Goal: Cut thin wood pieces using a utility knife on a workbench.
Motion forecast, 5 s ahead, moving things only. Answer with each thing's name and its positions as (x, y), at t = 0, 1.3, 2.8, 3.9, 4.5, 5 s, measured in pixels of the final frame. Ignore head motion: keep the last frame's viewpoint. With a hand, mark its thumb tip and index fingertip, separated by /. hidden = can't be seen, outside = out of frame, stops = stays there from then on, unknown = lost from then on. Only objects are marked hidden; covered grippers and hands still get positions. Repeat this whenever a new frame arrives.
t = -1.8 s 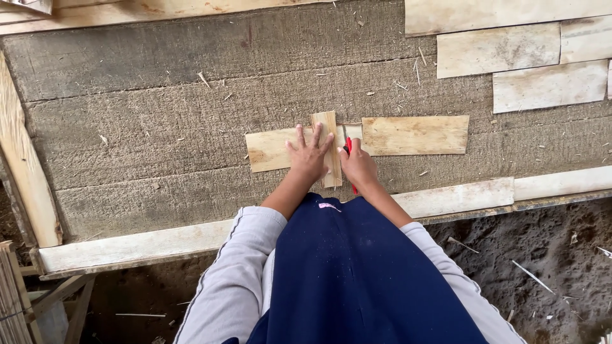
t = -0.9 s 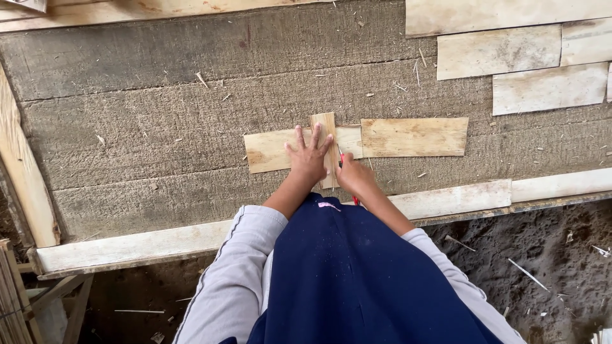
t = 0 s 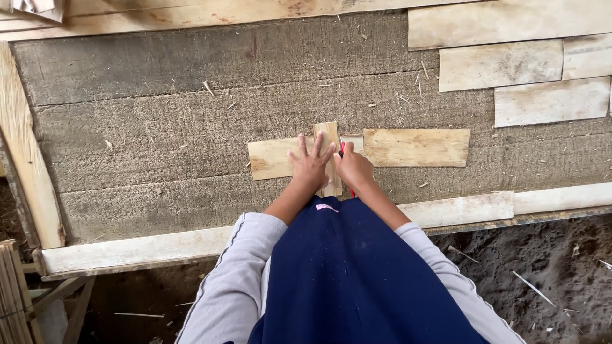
red utility knife: (345, 161) (348, 183) (348, 172) (397, 169) (397, 172) (400, 173)
small veneer offcut with dark edge: hidden hidden hidden (350, 145) (361, 152) (370, 153)
small pale veneer offcut: hidden hidden hidden (350, 163) (343, 180) (345, 186)
left hand: (326, 178)/(331, 147) (329, 179)/(333, 146) (327, 178)/(333, 146) (327, 181)/(333, 147) (327, 182)/(332, 145) (299, 166)/(307, 140)
right hand: (335, 155)/(346, 154) (339, 180)/(350, 173) (338, 167)/(348, 164) (362, 147)/(364, 130) (368, 144)/(367, 140) (383, 172)/(390, 158)

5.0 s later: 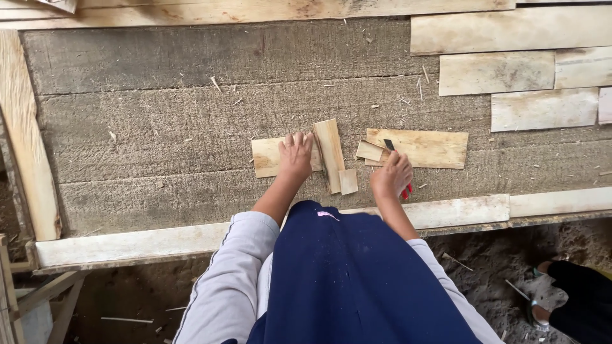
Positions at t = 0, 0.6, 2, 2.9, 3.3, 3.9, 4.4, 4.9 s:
red utility knife: (400, 172) (354, 170) (375, 177) (362, 175) (358, 148) (430, 91) (414, 57) (412, 59)
wide tan veneer piece: (289, 156) (292, 156) (292, 159) (296, 169) (297, 146) (372, 72) (362, 43) (362, 45)
narrow wooden guide strip: (330, 156) (330, 156) (344, 158) (347, 161) (341, 161) (341, 161) (341, 161) hidden
left hand: (301, 163)/(310, 137) (332, 172)/(331, 140) (303, 164)/(306, 131) (295, 163)/(296, 152) (300, 136)/(297, 115) (333, 91)/(317, 81) (329, 65)/(316, 52) (331, 68)/(320, 52)
right hand: (384, 171)/(391, 157) (349, 173)/(353, 169) (337, 172)/(354, 152) (355, 177)/(360, 171) (342, 147)/(349, 140) (416, 89)/(424, 81) (400, 61)/(409, 53) (401, 65)/(409, 56)

